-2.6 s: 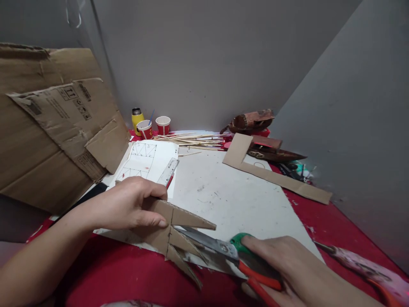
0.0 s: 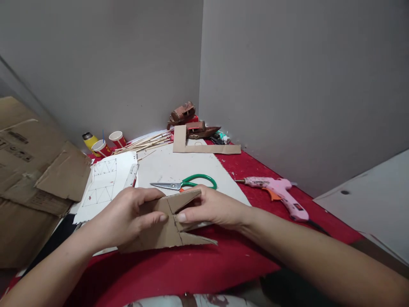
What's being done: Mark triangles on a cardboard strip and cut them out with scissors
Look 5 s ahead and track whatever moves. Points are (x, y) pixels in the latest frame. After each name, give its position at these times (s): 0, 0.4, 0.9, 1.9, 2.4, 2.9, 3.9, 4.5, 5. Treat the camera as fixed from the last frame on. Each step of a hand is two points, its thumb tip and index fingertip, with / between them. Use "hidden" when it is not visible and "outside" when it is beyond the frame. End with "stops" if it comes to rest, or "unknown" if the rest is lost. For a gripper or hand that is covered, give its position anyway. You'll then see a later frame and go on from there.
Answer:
zigzag-cut cardboard piece: (163, 226) (167, 233) (173, 240) (167, 217) (166, 224) (171, 213) (126, 171) (72, 157) (67, 94)
scissors with green and orange handles: (181, 185) (181, 185) (181, 185) (181, 185) (181, 185) (181, 186) (181, 189) (188, 186) (169, 183)
left hand: (165, 214)/(167, 214) (168, 220)/(170, 218) (176, 232)/(181, 232) (172, 202)/(176, 201) (175, 210)/(178, 210) (178, 200)/(177, 199) (114, 186)/(127, 181) (75, 186)/(77, 195) (88, 132)/(93, 153)
right hand: (179, 224)/(173, 215) (183, 229)/(180, 218) (181, 226)/(184, 222) (187, 209)/(177, 201) (187, 215)/(181, 206) unknown

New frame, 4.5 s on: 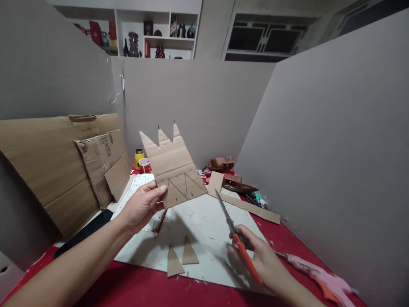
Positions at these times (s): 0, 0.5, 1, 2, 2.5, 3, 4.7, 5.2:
zigzag-cut cardboard piece: (174, 166) (200, 133) (208, 148) (209, 152) (209, 154) stops
scissors with green and orange handles: (233, 230) (223, 217) (223, 217) (224, 221) (223, 219) hidden hidden (226, 224)
left hand: (171, 186)/(161, 193) (203, 158)/(190, 170) (213, 173)/(207, 174) (215, 180)/(208, 183) (215, 181)/(211, 182) (215, 182)/(211, 182) (215, 183)/(213, 181) (213, 179)/(211, 182)
right hand: (225, 243)/(237, 247) (223, 239)/(218, 234) (224, 232)/(216, 233) stops

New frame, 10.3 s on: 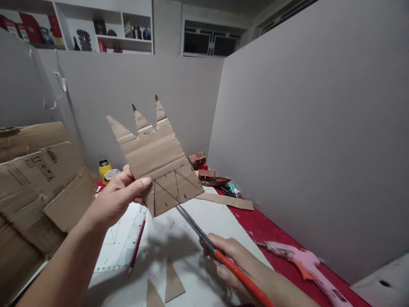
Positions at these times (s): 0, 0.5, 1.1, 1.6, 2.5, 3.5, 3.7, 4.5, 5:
zigzag-cut cardboard piece: (158, 160) (161, 160) (168, 159) (171, 160) (173, 160) (174, 162) (174, 162) (173, 164) (176, 168)
left hand: (152, 179)/(143, 188) (171, 192)/(167, 200) (183, 204)/(183, 207) (185, 207)/(185, 211) (185, 208)/(186, 211) (186, 211)/(183, 214) (186, 211)/(182, 215) (181, 202)/(175, 213) (183, 204)/(175, 215)
right hand: (213, 272)/(216, 267) (211, 256)/(217, 264) (218, 264)/(213, 266) (214, 261)/(211, 264) (215, 260)/(210, 263) (212, 262)/(219, 268) stops

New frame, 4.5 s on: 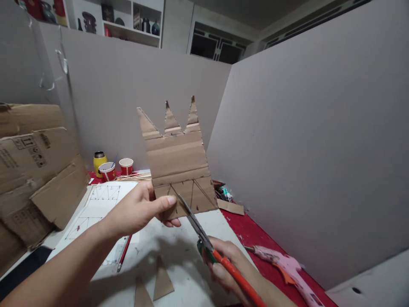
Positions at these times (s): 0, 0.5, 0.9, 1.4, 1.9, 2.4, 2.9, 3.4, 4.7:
zigzag-cut cardboard piece: (179, 160) (181, 165) (180, 165) (183, 171) (183, 170) (187, 175) (179, 174) (222, 151) (213, 172)
scissors with green and orange handles: (206, 242) (207, 244) (205, 242) (205, 241) (207, 243) (205, 242) (200, 237) (230, 215) (219, 197)
brown model boat with cabin: (200, 159) (200, 159) (200, 159) (200, 159) (200, 159) (200, 159) (200, 159) hidden (194, 148)
left hand: (185, 199)/(176, 211) (187, 202)/(176, 213) (184, 202)/(175, 212) (185, 201)/(178, 206) (183, 202)/(177, 209) (185, 205)/(178, 210) (177, 201)/(168, 205) unknown
right hand: (210, 263)/(213, 268) (209, 263)/(211, 270) (207, 261)/(215, 271) (209, 260)/(213, 270) (207, 261)/(217, 271) (208, 257)/(208, 269) (201, 255)/(212, 265) (229, 229)/(232, 242) (220, 195)/(217, 218)

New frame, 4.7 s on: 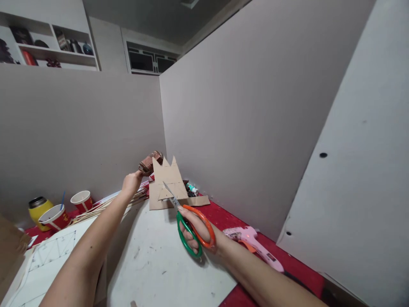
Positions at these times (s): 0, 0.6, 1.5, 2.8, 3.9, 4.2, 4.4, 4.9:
zigzag-cut cardboard piece: (167, 183) (170, 168) (128, 204) (127, 214) stops
scissors with green and orange handles: (178, 206) (180, 206) (164, 268) (172, 278) (169, 280) stops
brown model boat with cabin: (151, 162) (150, 172) (142, 183) stops
left hand: (145, 179)/(143, 174) (148, 178)/(145, 175) (126, 240)/(121, 220) (127, 245)/(127, 225) (116, 237)/(118, 207) stops
right hand: (177, 204)/(182, 228) (181, 209)/(182, 229) (169, 293)/(173, 303) (171, 302)/outside (168, 303)/outside (169, 303)/outside (171, 302)/outside (171, 305)/outside

